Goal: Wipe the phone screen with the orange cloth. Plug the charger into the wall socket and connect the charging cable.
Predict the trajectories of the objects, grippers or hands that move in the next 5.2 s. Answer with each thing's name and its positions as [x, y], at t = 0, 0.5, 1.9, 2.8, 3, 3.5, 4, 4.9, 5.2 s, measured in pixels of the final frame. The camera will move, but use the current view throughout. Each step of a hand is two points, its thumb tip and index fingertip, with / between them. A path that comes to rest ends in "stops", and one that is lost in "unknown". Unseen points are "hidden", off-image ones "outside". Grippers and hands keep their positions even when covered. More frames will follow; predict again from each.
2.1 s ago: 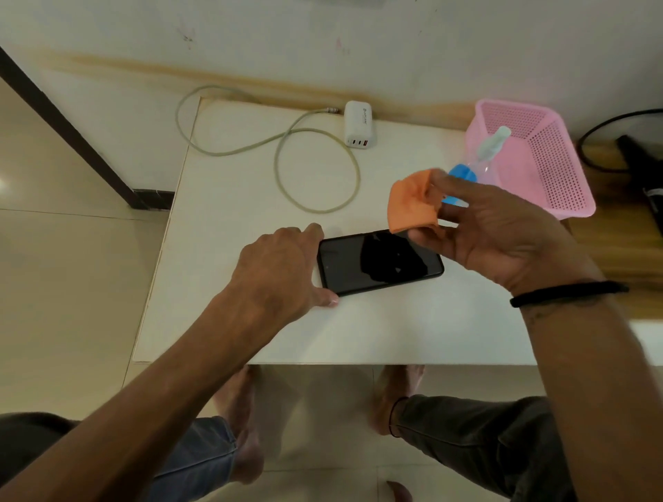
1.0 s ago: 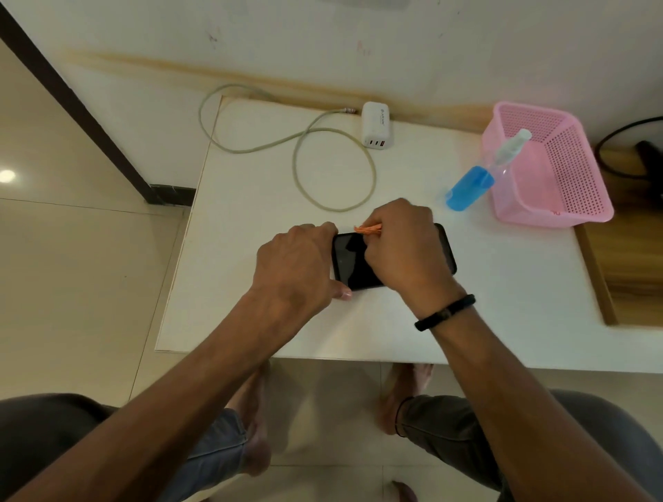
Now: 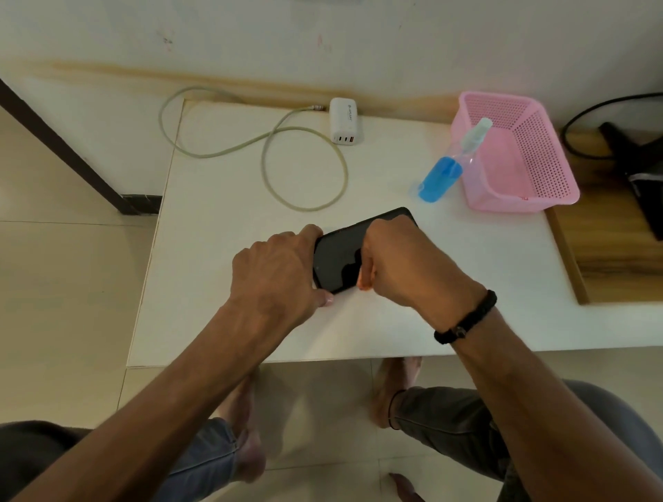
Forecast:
orange cloth: [363, 281] [428, 224] [382, 227] [447, 251] [468, 258] [478, 257] stops
white charger adapter: [344, 121] [344, 121] [344, 121] [344, 121] [344, 121] [344, 121] [344, 121] [350, 134] [349, 136]
left hand: [337, 286]/[319, 228] [327, 285]/[317, 227] [321, 288]/[317, 229] [428, 253]/[410, 198] [448, 272]/[433, 229] [450, 254]/[433, 215] [355, 152]/[338, 120] [336, 141]/[338, 130] [341, 138]/[336, 131]
right hand: [369, 267]/[361, 265] [434, 221]/[441, 213] [388, 231]/[381, 229] [452, 238]/[437, 236] [467, 244]/[454, 242] [465, 237]/[452, 206] [376, 172]/[381, 132] [359, 138]/[359, 140] [356, 136]/[359, 141]

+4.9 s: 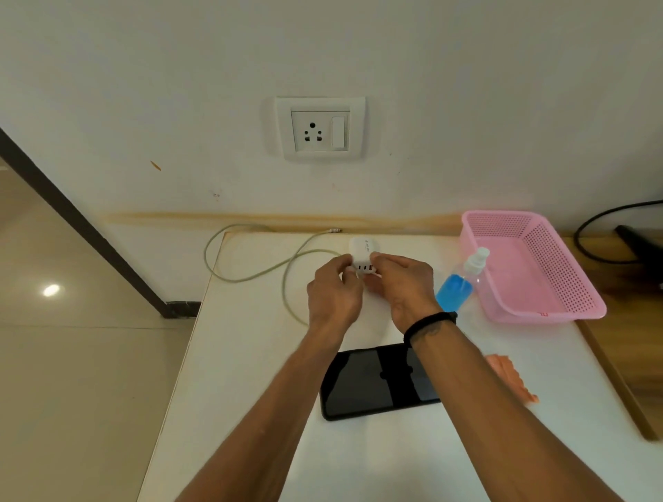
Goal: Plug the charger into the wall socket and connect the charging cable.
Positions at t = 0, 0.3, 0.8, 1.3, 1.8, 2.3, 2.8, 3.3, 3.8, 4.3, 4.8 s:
white charger adapter: [363, 255] [361, 257] [318, 182] [310, 163] [313, 164] [313, 163] [311, 151] stops
white charging cable: [292, 259] [292, 259] [292, 259] [292, 259] [292, 259] [292, 259] [292, 259] [292, 259] [327, 303] [287, 312] [317, 290]
left hand: [348, 267]/[350, 255] [352, 265]/[348, 256] [303, 202]/[300, 197] [295, 186]/[293, 180] [297, 186]/[294, 181] [295, 181]/[291, 178] [291, 162]/[291, 161] [300, 268]/[284, 257] [321, 294]/[314, 293] [254, 276]/[224, 272] [316, 290]/[303, 299]
right hand: [370, 259]/[371, 260] [367, 258]/[371, 261] [332, 195]/[334, 193] [320, 178]/[324, 174] [325, 178]/[328, 174] [317, 181]/[328, 170] [319, 160]/[324, 157] [331, 255]/[334, 256] [325, 293]/[329, 284] [288, 295]/[296, 285] [310, 242]/[300, 248]

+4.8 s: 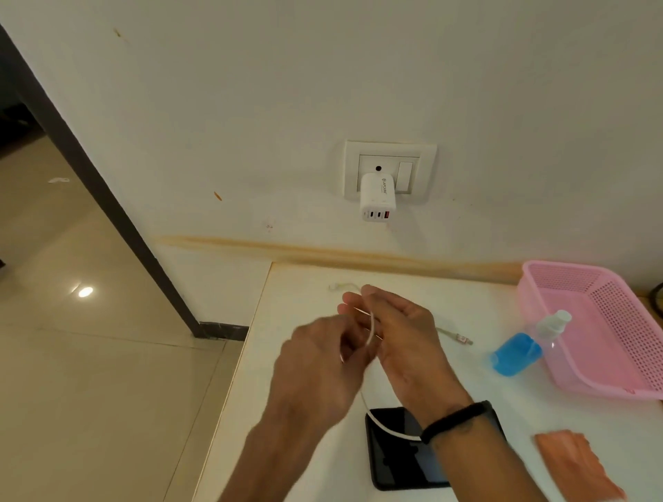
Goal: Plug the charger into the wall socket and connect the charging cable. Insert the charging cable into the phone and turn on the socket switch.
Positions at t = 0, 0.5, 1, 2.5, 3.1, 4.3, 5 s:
black smartphone: [420, 453] [420, 453] [420, 453] [420, 453] [420, 453] [429, 455] [468, 369]
white charging cable: [370, 336] [323, 361] [360, 375] [344, 380] [346, 382] [376, 381] [399, 469]
left hand: [377, 341]/[363, 349] [306, 272]/[326, 276] [362, 260]/[362, 260] [362, 241]/[367, 222] [360, 232]/[362, 220] [355, 362]/[346, 357] [372, 325]/[373, 313]
right hand: [370, 287]/[357, 291] [330, 366]/[325, 356] [382, 278]/[378, 267] [381, 246]/[378, 218] [393, 242]/[384, 222] outside/[421, 414] [460, 431]/[463, 336]

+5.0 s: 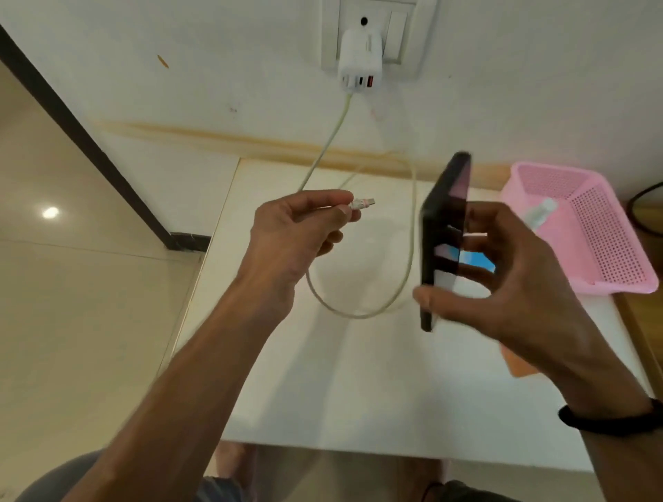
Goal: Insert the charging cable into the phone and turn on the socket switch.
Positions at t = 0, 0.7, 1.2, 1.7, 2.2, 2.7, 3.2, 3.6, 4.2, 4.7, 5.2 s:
black smartphone: [444, 236] [502, 203] [523, 204] [508, 188] [503, 176] [486, 187] [509, 166] [477, 169] [473, 185] [489, 193] [450, 260]
white charging cable: [357, 316] [422, 273] [405, 283] [416, 286] [413, 162] [413, 164] [418, 159] [394, 163] [381, 172] [382, 172] [371, 189]
left hand: [345, 211]/[348, 200] [395, 200]/[401, 190] [400, 203]/[411, 196] [410, 198]/[419, 194] [446, 227]/[439, 225] [453, 235]/[461, 226] [448, 230]/[461, 241] [430, 247]/[447, 258] [428, 254]/[450, 274] [428, 260]/[455, 279] [386, 258]/[402, 276]
right hand: [427, 303]/[442, 218] [435, 264]/[474, 196] [473, 208]/[467, 198] [513, 189]/[482, 169] [507, 188]/[451, 161] [479, 186]/[414, 180] [507, 171]/[428, 179] [494, 176]/[411, 188] [493, 186]/[430, 182] [503, 196]/[429, 198] [468, 225]/[428, 237]

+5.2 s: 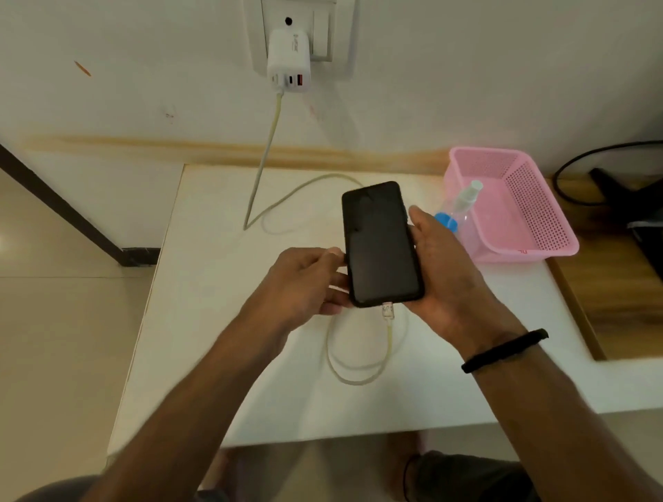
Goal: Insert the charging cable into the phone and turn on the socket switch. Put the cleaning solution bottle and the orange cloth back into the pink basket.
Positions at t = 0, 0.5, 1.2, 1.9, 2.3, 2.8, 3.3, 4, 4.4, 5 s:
black smartphone: [382, 244] [390, 273] [387, 272] [372, 291] stops
white charging cable: [306, 184] [321, 179] [307, 252] [323, 167] stops
spray bottle of blue cleaner: [456, 211] [456, 211] [456, 211] [456, 211] [456, 211] [456, 211] [456, 211] [456, 211] [452, 221] [475, 189]
left hand: [336, 249]/[354, 265] [351, 283]/[342, 272] [297, 276]/[271, 267] [340, 203]/[340, 181] [321, 149]/[317, 105] [314, 144]/[315, 117] [317, 135]/[323, 111] [357, 168]/[356, 184] [401, 200]/[395, 210] [453, 224]/[427, 173]
right hand: [408, 210]/[376, 225] [410, 221]/[392, 243] [411, 223]/[392, 240] [363, 227]/[388, 226] [327, 160]/[339, 70] [316, 139]/[324, 59] [326, 120]/[329, 70] [482, 178]/[516, 167] [445, 206]/[468, 195] [454, 189]/[486, 166]

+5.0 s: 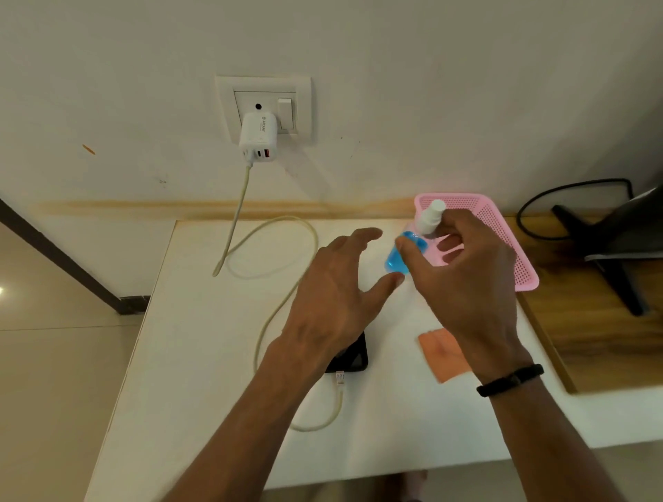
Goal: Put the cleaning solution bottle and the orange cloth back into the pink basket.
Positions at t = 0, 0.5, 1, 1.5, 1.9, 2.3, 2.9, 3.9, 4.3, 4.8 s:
orange cloth: [443, 354] [443, 354] [443, 354] [443, 354] [443, 354] [443, 354] [443, 354] [443, 354] [443, 354] [457, 355]
spray bottle of blue cleaner: [414, 240] [350, 245] [353, 247] [356, 261] [358, 264] [354, 250] [374, 253] [471, 255] [470, 263] [469, 262]
small clear bottle cap: hidden hidden [384, 279] [409, 222] [394, 229] [377, 217] [401, 218] [484, 229] [486, 242] [486, 241]
left hand: [402, 270]/[380, 225] [368, 249]/[343, 224] [370, 244]/[344, 226] [374, 262]/[350, 236] [379, 267]/[356, 233] [363, 261]/[342, 228] [392, 266]/[365, 234] [460, 293]/[453, 272] [437, 329]/[427, 311] [432, 347]/[427, 329]
right hand: [401, 239]/[430, 218] [383, 282]/[385, 259] [371, 278]/[379, 271] [415, 217]/[421, 213] [404, 221]/[410, 215] [335, 257]/[377, 206] [360, 253]/[403, 205] [459, 255]/[487, 234] [463, 261]/[493, 239] [456, 357]/[472, 332]

